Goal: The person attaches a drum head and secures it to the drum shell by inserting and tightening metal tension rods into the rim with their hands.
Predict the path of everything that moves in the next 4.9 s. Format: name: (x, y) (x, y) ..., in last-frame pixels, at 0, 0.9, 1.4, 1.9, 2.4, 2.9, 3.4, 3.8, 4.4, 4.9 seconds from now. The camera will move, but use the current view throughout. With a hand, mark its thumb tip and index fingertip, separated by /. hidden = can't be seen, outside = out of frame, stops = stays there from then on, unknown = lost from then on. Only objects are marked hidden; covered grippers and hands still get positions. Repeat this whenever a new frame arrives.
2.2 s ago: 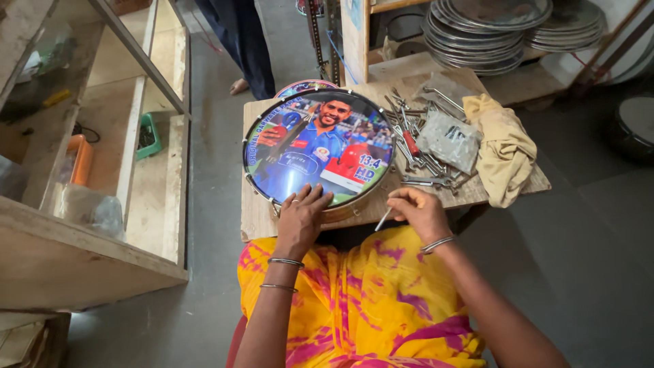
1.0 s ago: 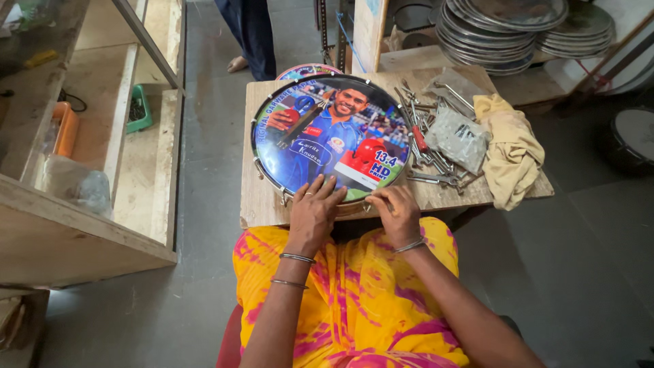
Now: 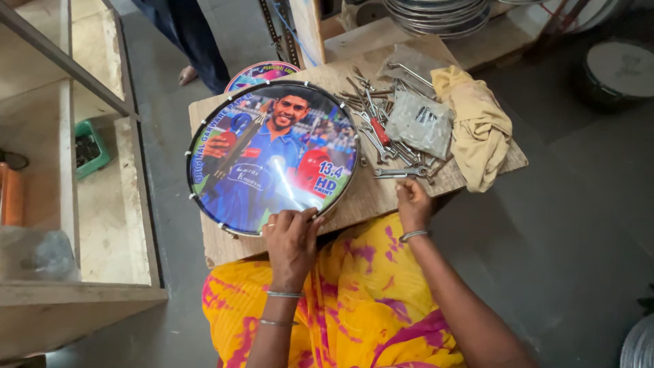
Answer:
drum with printed cricketer head: (274, 158) (257, 160) (255, 158) (256, 159) (258, 166) (257, 170) (258, 165) (263, 147) (280, 148) (278, 146)
metal tension rod: hidden hidden hidden (305, 227) (306, 233) (304, 240) (303, 229) (315, 223) (330, 214) (327, 211)
left hand: (320, 219)/(314, 210) (283, 234)/(276, 219) (286, 232)/(278, 217) (291, 237)/(282, 222) (289, 240)/(280, 227) (289, 250)/(280, 236) (288, 237)/(279, 223) (307, 204)/(302, 197) (327, 200)/(322, 199) (328, 200)/(322, 199)
right hand: (398, 188)/(397, 183) (370, 157)/(368, 151) (348, 171)/(347, 169) (363, 148)/(364, 133) (341, 139)/(337, 130) (336, 137)/(331, 136) (334, 137)/(335, 137) (363, 182)/(363, 182) (342, 220)/(340, 220) (333, 218)/(331, 220)

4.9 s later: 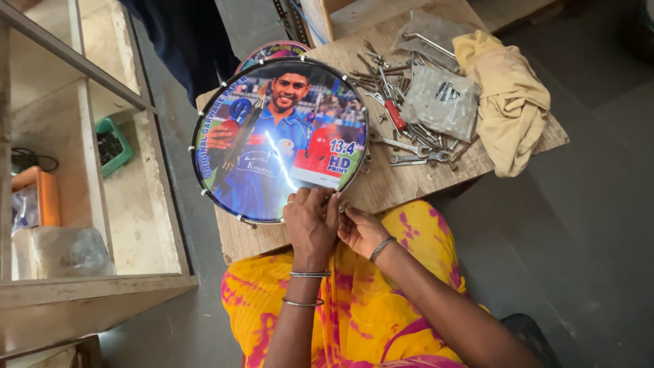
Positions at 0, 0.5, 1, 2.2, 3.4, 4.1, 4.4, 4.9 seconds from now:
right hand: (348, 206)/(347, 208) (350, 202)/(340, 205) (351, 205)/(343, 207) (355, 199)/(350, 223) (348, 214)/(365, 210) (361, 209)/(353, 213) (356, 210)/(349, 217) (349, 206)/(347, 217)

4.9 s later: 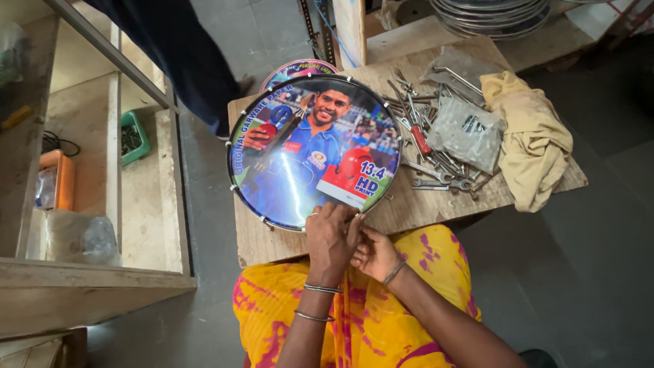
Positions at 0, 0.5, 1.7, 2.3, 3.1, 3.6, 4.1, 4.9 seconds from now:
drum with printed cricketer head: (315, 152) (316, 156) (317, 155) (318, 152) (313, 151) (305, 151) stops
metal tension rod: hidden hidden hidden hidden (427, 189) (410, 209) (361, 217) (359, 215)
left hand: (362, 217)/(354, 216) (361, 219)/(355, 216) (361, 218)/(354, 218) (368, 217)/(358, 209) (346, 217)/(346, 185) (341, 221)/(342, 186) (335, 220)/(340, 188) (345, 219)/(343, 188)
right hand: (364, 223)/(361, 234) (368, 226)/(364, 240) (365, 228)/(364, 235) (381, 219)/(371, 228) (440, 191)/(448, 187) (424, 195)/(428, 195) (364, 214)/(369, 211) (360, 216)/(359, 205)

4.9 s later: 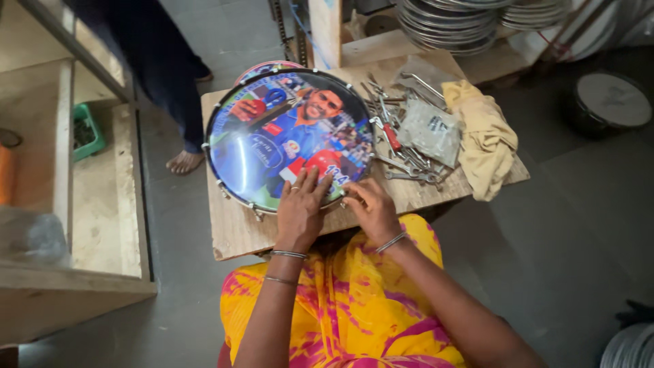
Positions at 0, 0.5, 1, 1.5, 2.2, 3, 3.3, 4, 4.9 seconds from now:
drum with printed cricketer head: (290, 141) (297, 137) (299, 139) (281, 165) (284, 163) (293, 156) (289, 157) (311, 135) (299, 144)
dark steel open-ended wrench: (411, 177) (411, 177) (411, 177) (411, 177) (411, 177) (411, 177) (411, 177) (411, 177) (380, 181)
left hand: (331, 204)/(330, 173) (280, 202)/(236, 184) (260, 203)/(242, 210) (227, 234)/(222, 219) (360, 172)/(357, 156) (367, 149)/(361, 151) (367, 149)/(360, 151) (348, 206)/(337, 185) (321, 235)/(312, 217)
right hand: (346, 200)/(345, 189) (398, 170)/(394, 169) (371, 134)/(365, 132) (351, 174)/(357, 163) (359, 174)/(355, 172) (356, 175)/(354, 169) (359, 178)/(355, 174) (435, 181)/(435, 177) (394, 196)/(387, 190)

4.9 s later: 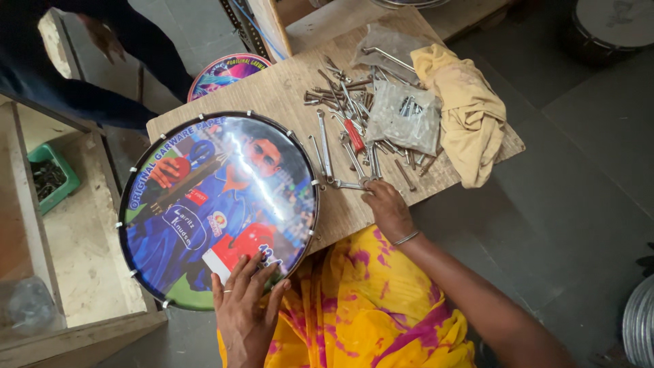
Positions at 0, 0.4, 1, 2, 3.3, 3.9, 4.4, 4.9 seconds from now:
drum with printed cricketer head: (219, 212) (217, 211) (217, 214) (215, 212) (206, 218) (204, 224) (206, 224) (216, 216)
clear plastic bag of screws: (405, 117) (405, 117) (405, 117) (405, 117) (405, 111) (404, 111) (415, 93) (413, 97)
dark steel open-ended wrench: (355, 186) (373, 176) hidden (379, 178) stops
red-handled screwdriver: (354, 135) (354, 135) (348, 131) (335, 147) stops
left hand: (285, 283)/(272, 265) (281, 291)/(267, 269) (279, 295)/(263, 275) (283, 292)/(265, 273) (258, 299)/(243, 280) (272, 301)/(254, 285) (273, 305)/(255, 288) (282, 296)/(266, 279)
right hand: (373, 201)/(364, 196) (394, 180)/(393, 170) (342, 166)/(342, 145) (399, 162)/(392, 154) (388, 134)/(395, 110) (390, 143)/(389, 117) (428, 89)/(433, 80) (426, 92)/(427, 85)

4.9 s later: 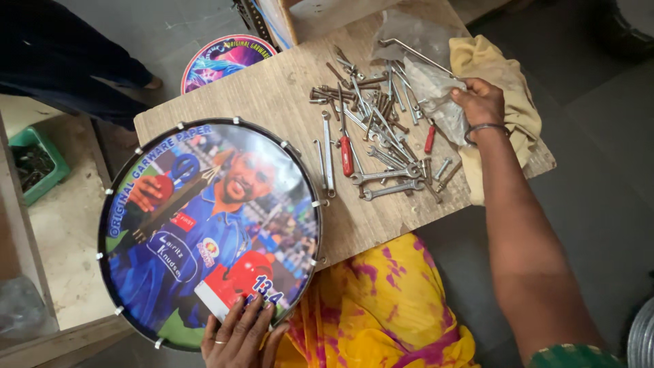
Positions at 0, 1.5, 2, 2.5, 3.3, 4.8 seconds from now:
clear plastic bag of screws: (437, 98) (432, 114) stops
dark steel open-ended wrench: (392, 190) (383, 200) (379, 211) (390, 210) stops
shiny open-ended wrench: (384, 176) (361, 189) (352, 189) (359, 192) stops
right hand: (453, 92)/(455, 84) (393, 211)/(373, 193) (384, 222)/(371, 205) (368, 158)/(368, 147) (413, 180)/(412, 174) (458, 132)/(457, 121)

